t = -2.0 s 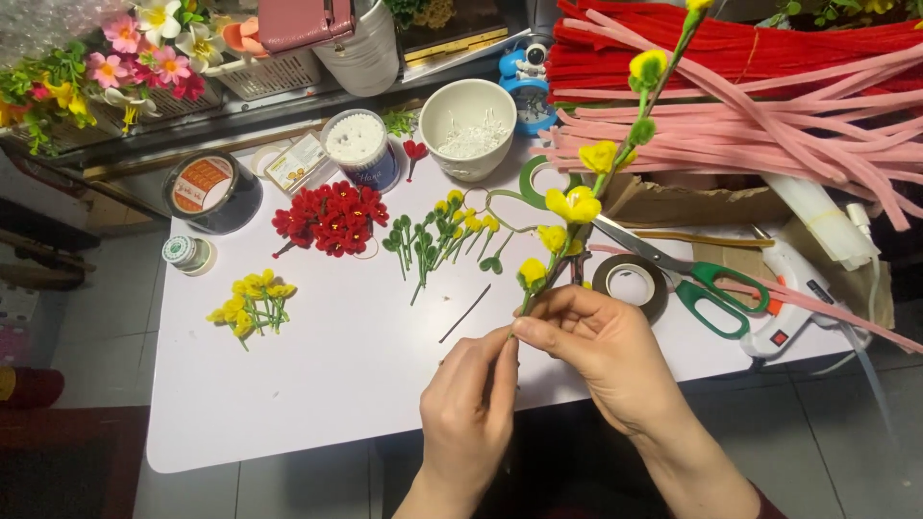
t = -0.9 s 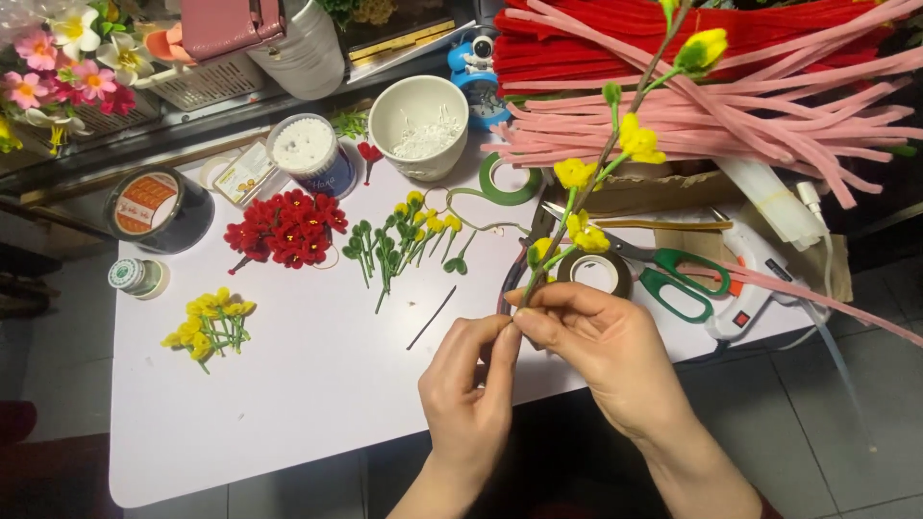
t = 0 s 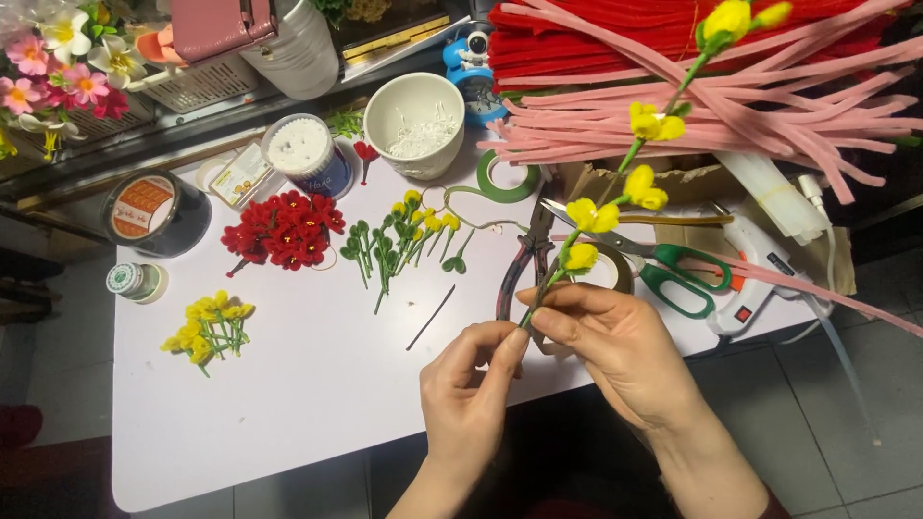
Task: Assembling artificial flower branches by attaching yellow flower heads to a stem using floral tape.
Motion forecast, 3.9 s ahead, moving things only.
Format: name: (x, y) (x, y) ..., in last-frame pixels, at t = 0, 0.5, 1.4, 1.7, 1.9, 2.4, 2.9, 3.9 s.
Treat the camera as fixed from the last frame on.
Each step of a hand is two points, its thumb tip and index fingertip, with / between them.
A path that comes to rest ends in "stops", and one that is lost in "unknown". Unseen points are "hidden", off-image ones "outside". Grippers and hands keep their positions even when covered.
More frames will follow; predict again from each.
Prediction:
branch with yellow flowers and buds: (611, 187) (623, 184) (614, 181) (645, 195) (626, 169) (651, 182) (617, 187) (642, 179)
left hand: (518, 335)/(522, 350) (527, 339)/(528, 354) (501, 333)/(514, 351) (516, 347)/(511, 371) (535, 337)/(539, 362) (523, 337)/(523, 324) (537, 354)/(526, 347) (505, 353)/(500, 344)
right hand: (541, 319)/(534, 311) (541, 323)/(533, 320) (522, 337)/(509, 303) (541, 358)/(528, 331) (554, 339)/(552, 329) (538, 326)/(534, 310) (550, 313)/(555, 307) (527, 331)/(516, 314)

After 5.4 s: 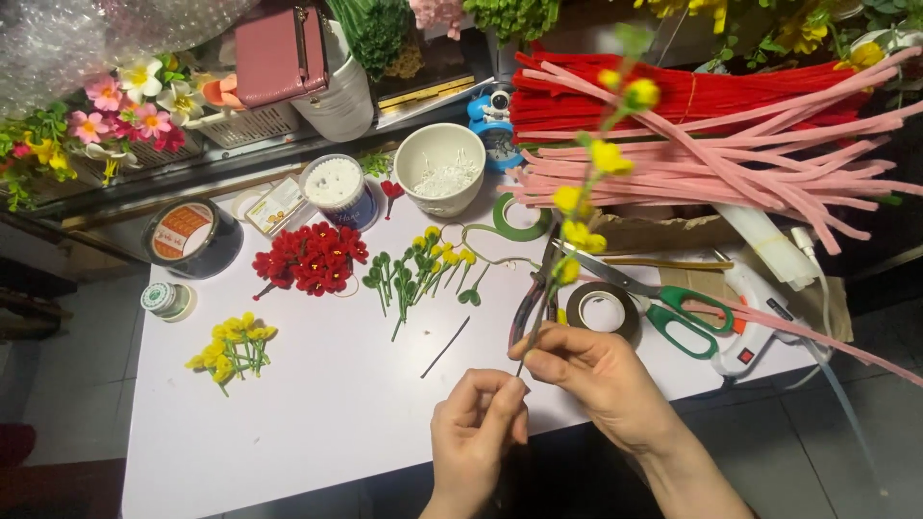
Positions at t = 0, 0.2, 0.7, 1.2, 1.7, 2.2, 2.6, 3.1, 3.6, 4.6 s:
branch with yellow flowers and buds: (577, 209) (567, 202) (534, 201) (594, 194) (545, 183) (543, 180) (535, 189) (547, 198) (551, 191) (600, 211)
left hand: (517, 385)/(518, 401) (521, 371)/(522, 405) (521, 384)/(532, 403) (503, 373)/(506, 348) (496, 378)/(514, 374) (490, 368)/(508, 363) (487, 366)/(504, 360) (495, 367)/(515, 367) (498, 368)/(514, 366) (513, 359)/(520, 367)
right hand: (529, 359)/(522, 363) (532, 357)/(528, 356) (527, 365)/(533, 384) (516, 361)/(524, 367) (556, 324)/(531, 304) (524, 313)/(526, 308) (533, 307)/(533, 316) (506, 332)/(511, 334) (518, 332)/(514, 311) (516, 341)/(501, 328)

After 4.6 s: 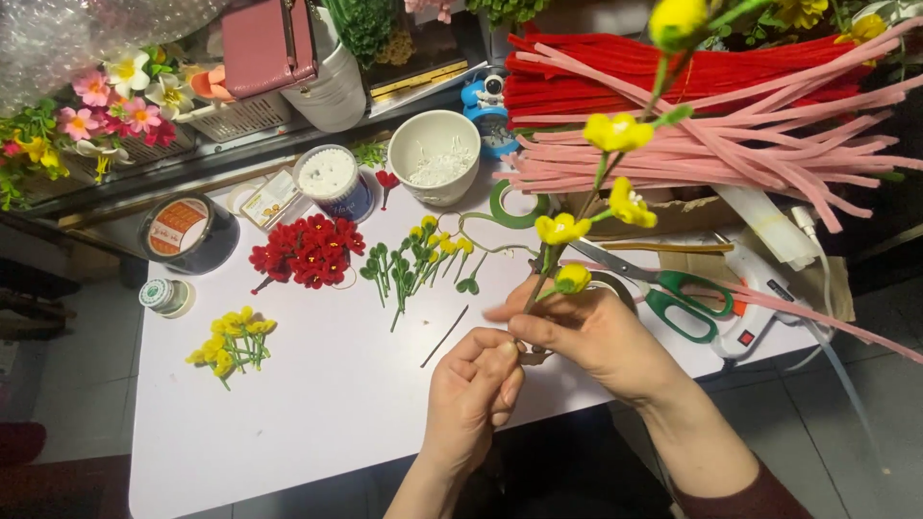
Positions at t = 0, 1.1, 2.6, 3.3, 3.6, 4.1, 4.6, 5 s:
branch with yellow flowers and buds: (594, 195) (503, 189) (520, 200) (520, 195) (503, 189) (554, 187) (560, 186) (567, 188)
single yellow flower head: hidden hidden (340, 300) (442, 337) (534, 389) (546, 299) (540, 306) (541, 307)
pile of yellow flower heads: (232, 342) (232, 342) (315, 350) (338, 349) stops
left hand: (510, 346)/(517, 353) (485, 359)/(491, 348) (482, 360)/(483, 352) (488, 358)/(493, 355) (479, 348)/(482, 347) (513, 355)/(513, 346) stops
right hand: (511, 328)/(497, 315) (487, 372)/(480, 350) (332, 389)/(314, 362) (485, 361)/(483, 366) (553, 402)/(547, 385) (531, 326)/(525, 305) (524, 335)/(520, 318) (526, 333)/(520, 315)

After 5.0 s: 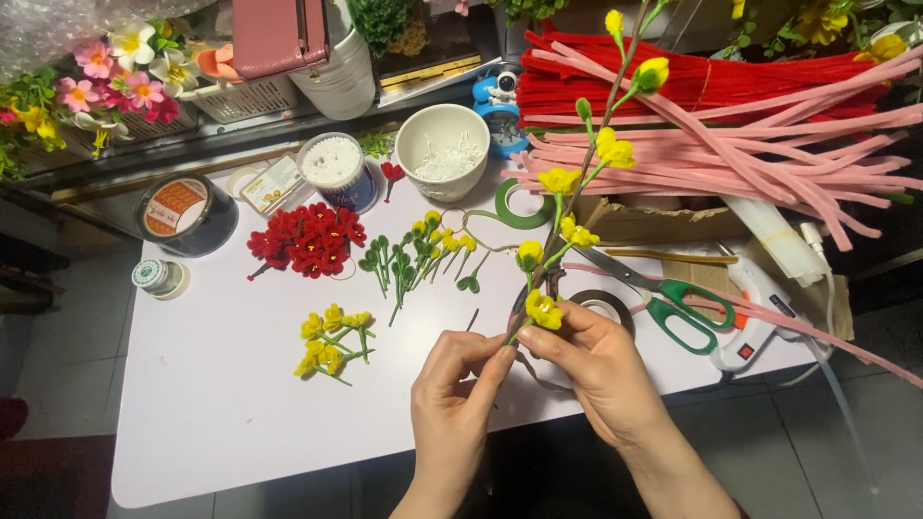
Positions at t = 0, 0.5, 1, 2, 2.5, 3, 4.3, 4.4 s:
branch with yellow flowers and buds: (577, 190) (557, 192) (561, 192) (586, 208) (575, 215) (520, 206) (548, 194) (560, 202)
single yellow flower head: (542, 310) (534, 348) (636, 277) (564, 333) (575, 365) (579, 373) (590, 376) (572, 365)
left hand: (510, 355)/(512, 350) (492, 348)/(494, 344) (500, 351)/(501, 352) (498, 364)/(510, 364) (503, 377)/(490, 382) (500, 374)/(500, 372) (500, 368)/(504, 355) (501, 369)/(503, 354)
right hand: (525, 336)/(520, 317) (520, 373)/(516, 360) (610, 303)/(609, 294) (523, 359)/(523, 349) (524, 385)/(530, 380) (527, 394)/(533, 388) (539, 397)/(545, 395) (537, 394)/(538, 375)

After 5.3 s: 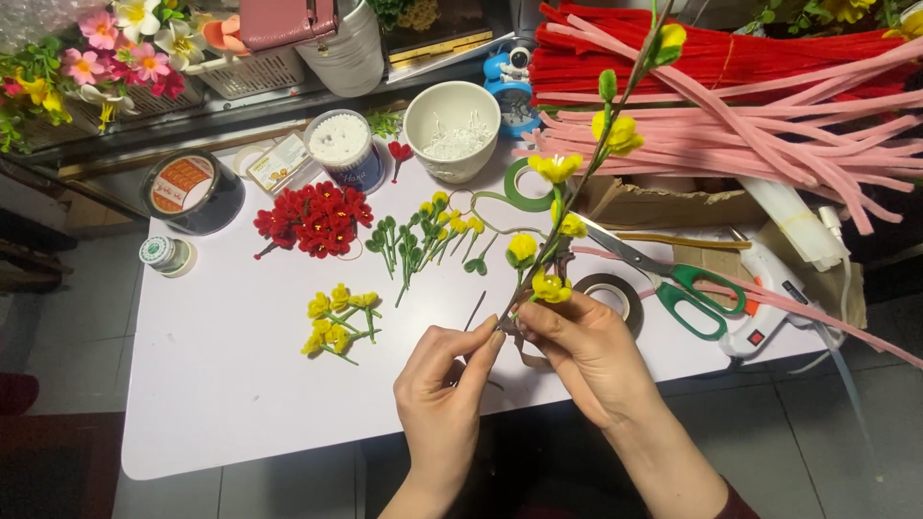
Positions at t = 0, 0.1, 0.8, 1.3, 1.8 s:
branch with yellow flowers and buds: (580, 187) (580, 188) (581, 197) (567, 192) (549, 185)
single yellow flower head: (549, 288) (550, 289) (542, 293) (542, 289) (530, 284)
left hand: (497, 340)/(498, 328) (498, 340)/(499, 328) (497, 338)/(496, 323) (500, 330)/(511, 344) (498, 328)/(504, 339)
right hand: (526, 311)/(526, 299) (527, 313)/(528, 300) (516, 316)/(514, 295) (517, 312)/(514, 298) (508, 320)/(507, 300)

